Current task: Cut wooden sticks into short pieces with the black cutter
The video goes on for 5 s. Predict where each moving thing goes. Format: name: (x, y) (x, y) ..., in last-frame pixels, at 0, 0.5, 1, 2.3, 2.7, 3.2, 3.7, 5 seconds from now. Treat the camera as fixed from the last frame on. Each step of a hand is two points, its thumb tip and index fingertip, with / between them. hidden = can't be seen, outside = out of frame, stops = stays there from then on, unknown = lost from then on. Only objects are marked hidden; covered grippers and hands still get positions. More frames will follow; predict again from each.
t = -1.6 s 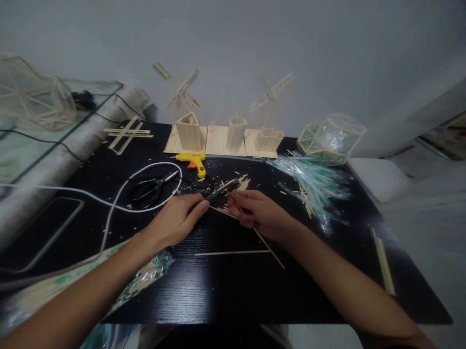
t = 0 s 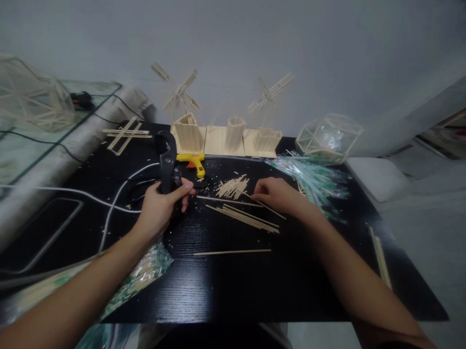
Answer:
black cutter: (167, 165) (170, 167) (177, 169) (187, 133) (204, 165) (209, 169) (211, 170) (202, 188)
thin wooden stick: (229, 202) (227, 202) (227, 202) (224, 184) (229, 194) (229, 202) stops
thin wooden stick: (266, 207) (253, 193) hidden (227, 201) hidden hidden hidden (215, 208)
left hand: (194, 184)/(189, 184) (195, 187)/(189, 189) (198, 190)/(192, 191) (224, 176)/(218, 173) (227, 193)/(222, 189) (229, 197)/(224, 190) (230, 198)/(225, 194) (193, 202)/(195, 181)
right hand: (253, 198)/(258, 199) (256, 194)/(251, 195) (252, 203)/(247, 208) (219, 213)/(219, 209) (221, 207)/(218, 210) (220, 207)/(220, 211) (223, 208)/(224, 215) (219, 211)/(215, 214)

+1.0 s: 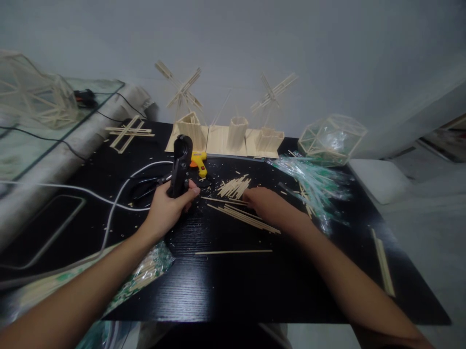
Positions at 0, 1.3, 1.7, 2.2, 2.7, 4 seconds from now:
black cutter: (180, 168) (192, 132) (208, 164) (213, 169) (214, 169) (205, 187)
thin wooden stick: (227, 201) (228, 184) (232, 194) (232, 202) (232, 203) (228, 203)
thin wooden stick: hidden (230, 201) hidden hidden hidden (217, 207)
left hand: (201, 190)/(194, 191) (228, 176)/(222, 173) (230, 193)/(226, 189) (232, 197)/(227, 190) (233, 198)/(228, 193) (197, 201)/(198, 180)
right hand: (254, 203)/(248, 208) (221, 213)/(221, 209) (224, 207)/(221, 209) (223, 207)/(223, 210) (226, 207)/(226, 215) (221, 211)/(218, 214)

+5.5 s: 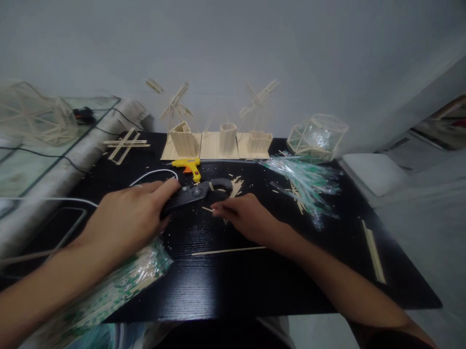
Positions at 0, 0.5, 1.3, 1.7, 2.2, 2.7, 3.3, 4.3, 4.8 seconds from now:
black cutter: (197, 193) (209, 198) (210, 217) (212, 220) (211, 220) (211, 195) (209, 193) stops
thin wooden stick: (219, 205) (236, 216) (236, 240) (239, 245) (244, 240) (250, 225) (240, 224) (264, 208) hidden
thin wooden stick: (209, 209) (251, 186) hidden hidden hidden (263, 213) (263, 213) (263, 213) hidden
left hand: (166, 209)/(173, 195) (208, 204)/(200, 204) (212, 218)/(201, 222) (216, 219)/(206, 223) (214, 220)/(198, 225) (205, 200)/(192, 219) (203, 197)/(191, 218) stops
right hand: (215, 212)/(212, 214) (254, 195)/(254, 192) (221, 207)/(221, 209) (222, 208)/(226, 209) (223, 208)/(225, 209) (230, 193)/(233, 194) (235, 186)/(239, 187) (237, 184)/(247, 181) (225, 200)/(228, 200)

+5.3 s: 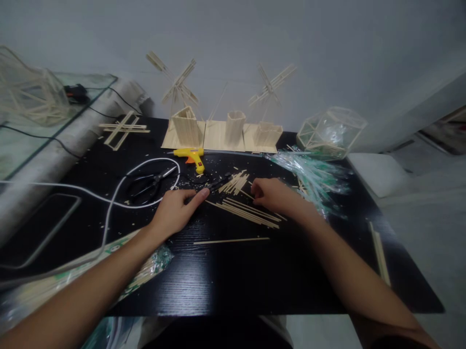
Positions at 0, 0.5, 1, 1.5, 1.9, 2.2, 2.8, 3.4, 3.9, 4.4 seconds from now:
bunch of wooden sticks: (248, 213) (248, 213) (238, 209) (234, 208) (234, 208) (234, 208) (235, 208) (257, 174) (283, 170) (273, 175)
right hand: (258, 200)/(253, 196) (257, 203)/(251, 204) (246, 216)/(247, 206) (246, 215)/(246, 214) (247, 213)/(245, 215) (250, 212)/(243, 215) (249, 212)/(243, 217) (266, 185)/(267, 189) (260, 157)/(280, 179) (252, 167)/(261, 193)

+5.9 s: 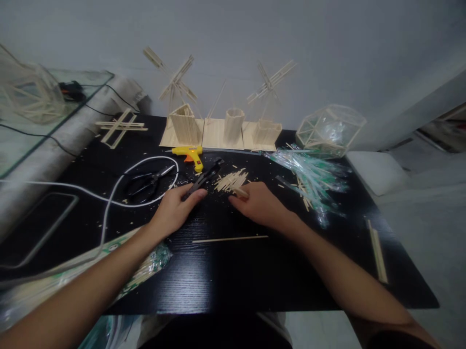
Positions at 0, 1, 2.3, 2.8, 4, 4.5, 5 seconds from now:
black cutter: (203, 179) (217, 188) (210, 190) (202, 181) (191, 171) (205, 185) (209, 188)
long wooden stick: (230, 238) (230, 238) (230, 238) (230, 238) (245, 200) (237, 183) hidden
bunch of wooden sticks: (243, 194) (251, 213) (222, 208) (221, 208) (226, 210) stops
left hand: (206, 190)/(196, 204) (223, 207)/(218, 206) (211, 203)/(207, 207) (207, 191)/(199, 200) (198, 182)/(193, 197) (205, 193)/(204, 192) (207, 198)/(204, 193)
right hand: (230, 198)/(246, 206) (226, 208)/(230, 211) (231, 208)/(231, 212) (227, 218)/(226, 214) (248, 171)/(241, 180) (227, 186)/(223, 183) (223, 189)/(223, 188)

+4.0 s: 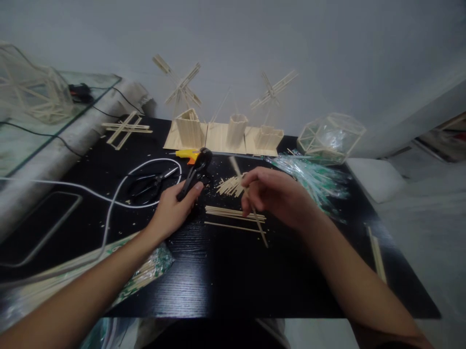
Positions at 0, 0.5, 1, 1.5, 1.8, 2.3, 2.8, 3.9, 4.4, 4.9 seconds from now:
black cutter: (194, 174) (208, 188) (212, 191) stops
long wooden stick: (250, 204) (241, 187) hidden hidden hidden hidden hidden hidden hidden hidden
left hand: (202, 185)/(196, 200) (208, 196)/(207, 195) (210, 201)/(207, 196) (211, 202)/(206, 198) (212, 203)/(205, 200) (211, 202)/(204, 205) (204, 205)/(204, 204) stops
right hand: (252, 176)/(245, 184) (231, 190)/(226, 186) (227, 193)/(226, 192) (228, 192)/(230, 203) (227, 191)/(228, 200) (227, 191)/(227, 200) (226, 191)/(227, 201) (226, 191)/(226, 200) (222, 195)/(224, 196) (225, 197)/(225, 199)

